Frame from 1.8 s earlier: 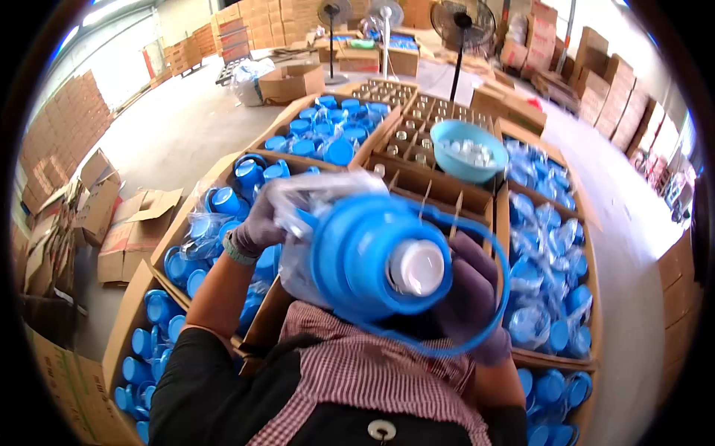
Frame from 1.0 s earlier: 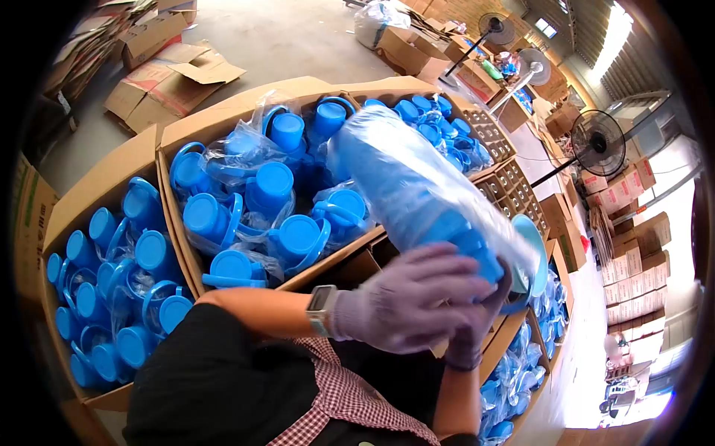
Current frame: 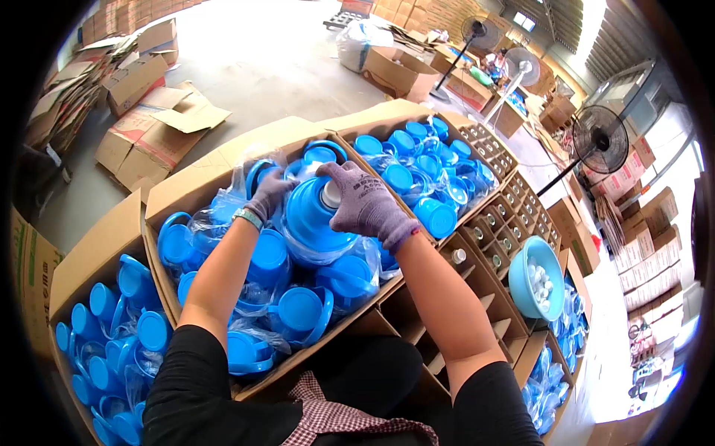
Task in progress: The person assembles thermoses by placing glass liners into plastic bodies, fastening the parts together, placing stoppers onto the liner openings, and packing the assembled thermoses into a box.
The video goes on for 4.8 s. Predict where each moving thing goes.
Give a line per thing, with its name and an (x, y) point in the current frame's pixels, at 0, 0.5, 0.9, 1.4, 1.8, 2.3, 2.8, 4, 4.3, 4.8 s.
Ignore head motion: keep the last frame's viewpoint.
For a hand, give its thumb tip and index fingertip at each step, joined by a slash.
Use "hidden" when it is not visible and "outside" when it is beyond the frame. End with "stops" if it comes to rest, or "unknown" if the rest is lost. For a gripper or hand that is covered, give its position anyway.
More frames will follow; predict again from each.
blue thermos in clear bag: (316, 217) (310, 245) stops
blue thermos cup lid: (349, 275) (349, 275) (350, 272) (366, 240) (313, 225) stops
blue thermos body with handle: (346, 292) (346, 292) (346, 292) (346, 292) (346, 292) (349, 288) (382, 304) (421, 430) (425, 434) (435, 433)
blue thermos shoulder piece: hidden hidden hidden (351, 274) (351, 274) (348, 271) (392, 274) (447, 398) (462, 410) (493, 412)
clear plastic bag: hidden (370, 273) (370, 273) (370, 273) (370, 273) (367, 272) (371, 313) outside outside (403, 398)
left hand: (296, 175)/(297, 168) (308, 204)/(301, 196) (349, 272)/(366, 250) (355, 252)/(362, 213) (327, 232)/(315, 200) (346, 297)/(350, 288) (403, 265)/(412, 257) outside outside outside
right hand: (339, 215)/(323, 173) (343, 278)/(350, 243) (463, 338)/(483, 322) (453, 347)/(468, 333) (456, 346)/(469, 331) (459, 349)/(469, 334) (451, 356)/(462, 337) outside outside/(552, 428) (527, 410)/(527, 382)

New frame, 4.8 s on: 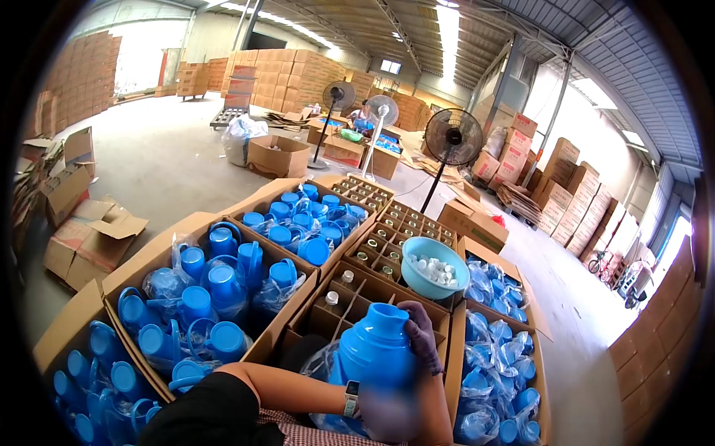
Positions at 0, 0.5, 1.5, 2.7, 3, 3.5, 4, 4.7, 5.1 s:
blue thermos body with handle: (363, 390) (370, 378) (371, 372) (364, 384) stops
blue thermos shoulder piece: (380, 338) (398, 330) (397, 312) (336, 285) (300, 281) (309, 270) (330, 304) (392, 320) (398, 313)
silver glass liner with white stopper: (331, 302) (331, 302) (331, 302) (330, 301) (330, 300) (403, 250) (403, 295) stops
left hand: (391, 442)/(387, 434) (378, 320)/(386, 303) (368, 315)/(378, 313) (317, 266)/(328, 266) (283, 269)/(304, 268) (329, 251)/(332, 252) (329, 271)/(355, 304) (389, 294)/(397, 309) (393, 297)/(396, 305)
right hand: (405, 321)/(399, 307) (421, 318)/(417, 313) (419, 341)/(413, 324) (352, 296)/(346, 295) (330, 305)/(332, 290) (438, 221)/(440, 204) (421, 246)/(418, 242) (427, 310)/(424, 309) (406, 301)/(411, 286)

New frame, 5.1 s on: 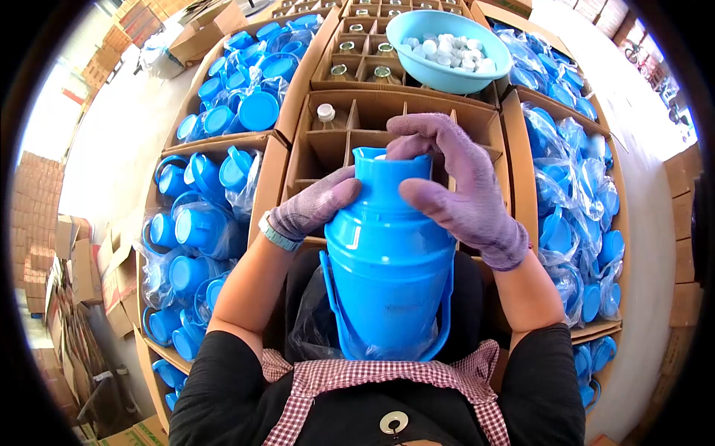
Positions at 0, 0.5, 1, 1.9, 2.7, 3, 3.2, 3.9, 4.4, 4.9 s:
blue thermos body with handle: (389, 307) (389, 307) (386, 305) (390, 325) (341, 441) outside outside (381, 443) (346, 437) outside
blue thermos shoulder piece: (390, 206) (394, 218) (394, 205) (380, 255) outside (445, 373) outside (446, 379) outside outside
silver glass liner with white stopper: (390, 159) (390, 159) (399, 161) (396, 177) hidden hidden hidden hidden hidden outside
clear plastic bag: (314, 323) (314, 323) (314, 323) (314, 323) (330, 365) (351, 344) (315, 361) (339, 317) (317, 323) (316, 349)
left hand: (356, 182)/(392, 159) (399, 217)/(367, 188) (336, 192)/(352, 201) (396, 200)/(435, 203) (330, 445)/(351, 371) outside/(346, 382) (288, 443)/(324, 389) outside/(370, 384) (338, 442)/(353, 366) (336, 444)/(352, 375)
right hand: (390, 192)/(396, 133) (446, 237)/(416, 143) (396, 289)/(397, 254) (377, 311)/(353, 272) outside (456, 367)/(478, 301) outside (429, 372)/(456, 303) outside outside

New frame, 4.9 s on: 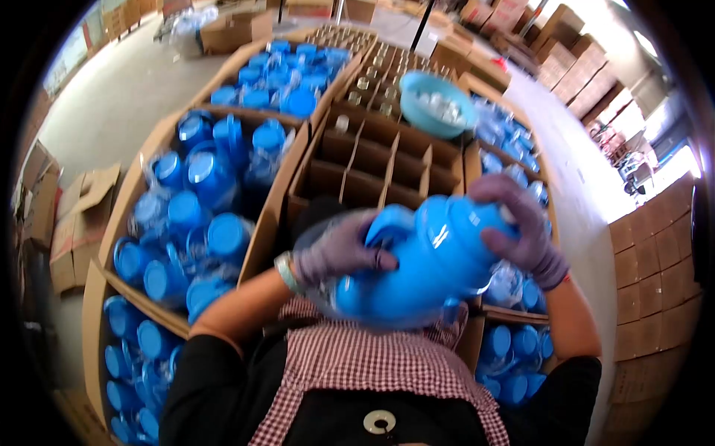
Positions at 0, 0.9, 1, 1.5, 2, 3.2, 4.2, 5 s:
blue thermos body with handle: (391, 277) (410, 272) (413, 277) (393, 278) (234, 149) (216, 178) (250, 206) (250, 206)
blue thermos shoulder piece: (467, 234) (480, 264) (474, 265) (451, 257) (272, 60) (210, 141) (246, 177) hidden
silver glass liner with white stopper: (506, 215) (509, 254) (488, 253) (493, 245) (287, 12) hidden (244, 174) hidden
blue thermos cup lid: (268, 137) (268, 137) (268, 137) (268, 137) (268, 137) (268, 137) (270, 122) (241, 183)
clear plastic bag: (324, 273) (420, 264) (441, 274) (387, 261) (221, 144) (209, 200) hidden (258, 164)
left hand: (394, 273)/(405, 215) (451, 194)/(470, 146) (486, 193)/(507, 124) (388, 261)/(390, 221) (207, 113)/(208, 99) (231, 153)/(238, 149) (269, 134)/(264, 103) (246, 186)/(241, 164)
right hand: (483, 234)/(481, 195) (482, 279)/(486, 225) (467, 280)/(466, 226) (459, 280)/(469, 207) (395, 150)/(364, 150) (193, 112)/(196, 109) (265, 217)/(262, 215) (264, 225)/(259, 223)

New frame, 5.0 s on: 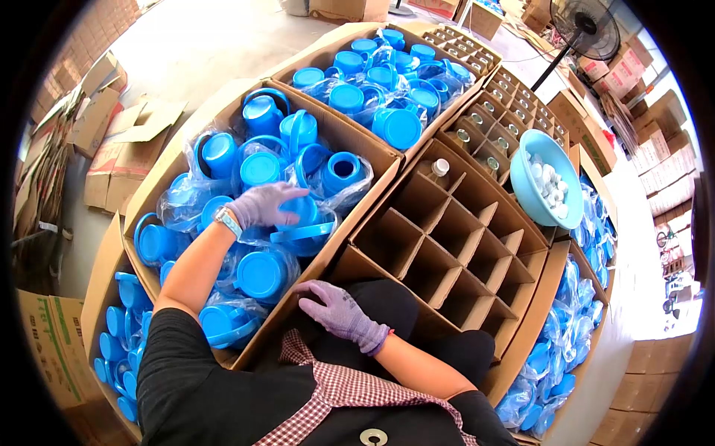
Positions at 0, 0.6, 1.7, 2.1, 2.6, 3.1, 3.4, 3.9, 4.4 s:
blue thermos body with handle: (336, 188) (338, 184) (487, 443) (425, 356) (442, 375) (450, 341) (449, 344) stops
blue thermos shoulder piece: (343, 172) (342, 172) (593, 406) (489, 328) (510, 336) (505, 302) (507, 304) (503, 301) (510, 301)
clear plastic bag: (349, 197) (333, 174) outside (411, 419) (440, 433) (464, 403) stops
left hand: (300, 223)/(303, 189) (311, 180)/(303, 176) unknown
right hand: (303, 302)/(299, 291) (307, 300)/(302, 289) (503, 442)/(547, 375) (398, 434)/(419, 409) (458, 359)/(491, 334) (511, 329)/(507, 309) (515, 361)/(515, 325) (514, 330)/(501, 307) (521, 329)/(506, 303)

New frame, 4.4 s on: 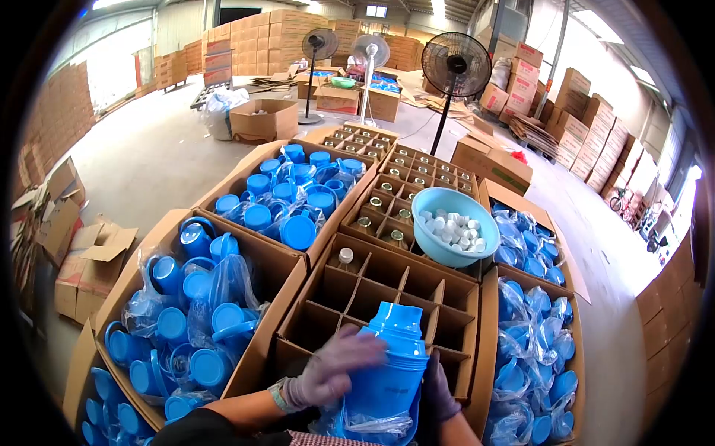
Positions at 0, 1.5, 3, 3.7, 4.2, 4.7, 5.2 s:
blue thermos shoulder piece: (393, 332) (288, 257) (398, 329) (391, 338) (394, 333) (398, 340) (387, 337)
silver glass liner with white stopper: (345, 259) (357, 239) hidden (405, 309) (405, 309) (405, 309) (398, 309)
left hand: (348, 379)/(373, 346) (257, 264)/(284, 245) (392, 305)/(415, 310) (385, 332)/(392, 316) (360, 316)/(363, 319) (373, 359)/(363, 354) (357, 331)/(366, 334)
right hand: (433, 355)/(418, 341) (360, 236)/(366, 214) (448, 323)/(442, 311) (399, 340)/(413, 294) (425, 329)/(419, 309) (435, 359)/(426, 358) (390, 369)/(388, 359)

